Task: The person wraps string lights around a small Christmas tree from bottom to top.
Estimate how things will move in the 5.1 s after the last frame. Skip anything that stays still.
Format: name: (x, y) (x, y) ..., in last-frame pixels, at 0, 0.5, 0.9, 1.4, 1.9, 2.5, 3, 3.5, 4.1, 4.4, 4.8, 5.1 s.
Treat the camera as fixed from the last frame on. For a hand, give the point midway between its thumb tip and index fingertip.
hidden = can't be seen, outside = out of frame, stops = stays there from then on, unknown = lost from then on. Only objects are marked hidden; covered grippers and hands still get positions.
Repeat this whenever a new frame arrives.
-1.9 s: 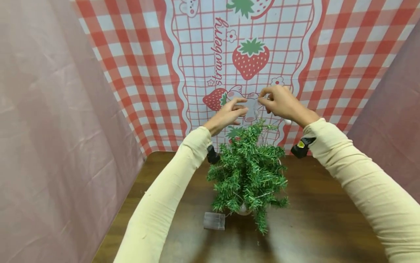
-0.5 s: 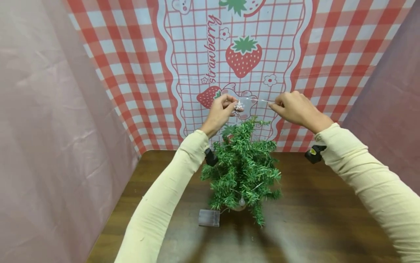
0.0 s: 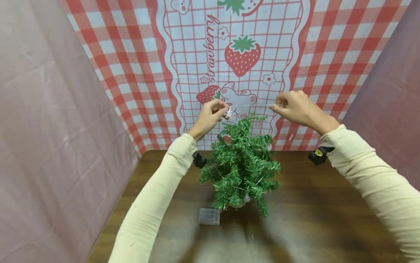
string lights with battery box: (245, 107) (241, 107) (238, 114) (238, 112) (230, 113) (227, 120) (234, 127) (238, 134) (251, 146) (258, 151) (262, 157) (264, 157)
left hand: (232, 108) (218, 112) (209, 118) (206, 120) (198, 123) (195, 131) (199, 137) (204, 137) (222, 149) (231, 153) (241, 159) (244, 156)
right hand: (277, 109) (277, 110) (282, 106) (278, 87) (264, 87) (261, 97) (283, 109) (299, 128) (337, 143) (349, 149) (358, 155) (363, 154)

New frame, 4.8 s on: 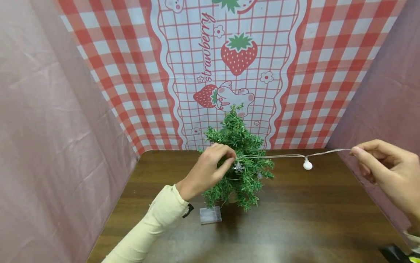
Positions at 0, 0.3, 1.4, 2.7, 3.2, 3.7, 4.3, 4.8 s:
string lights with battery box: (260, 156) (262, 156) (261, 151) (258, 151) (260, 143) (249, 132) (240, 129) (223, 120)
left hand: (238, 159) (242, 156) (219, 147) (200, 141) (200, 133) (198, 132) (209, 119) (221, 121)
right hand: (357, 153) (362, 151) (345, 139) (291, 121) (261, 111) (242, 111) (236, 110) (235, 112)

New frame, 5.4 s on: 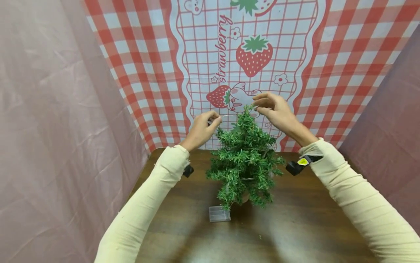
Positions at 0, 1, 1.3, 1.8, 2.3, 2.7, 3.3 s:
string lights with battery box: (226, 130) (221, 137) (231, 133) (245, 118) (251, 111) (246, 108) (242, 106)
left hand: (226, 120) (220, 130) (237, 131) (241, 112) (249, 109) stops
right hand: (258, 104) (243, 129) (235, 138) (257, 121) (262, 109) (251, 100) (242, 102)

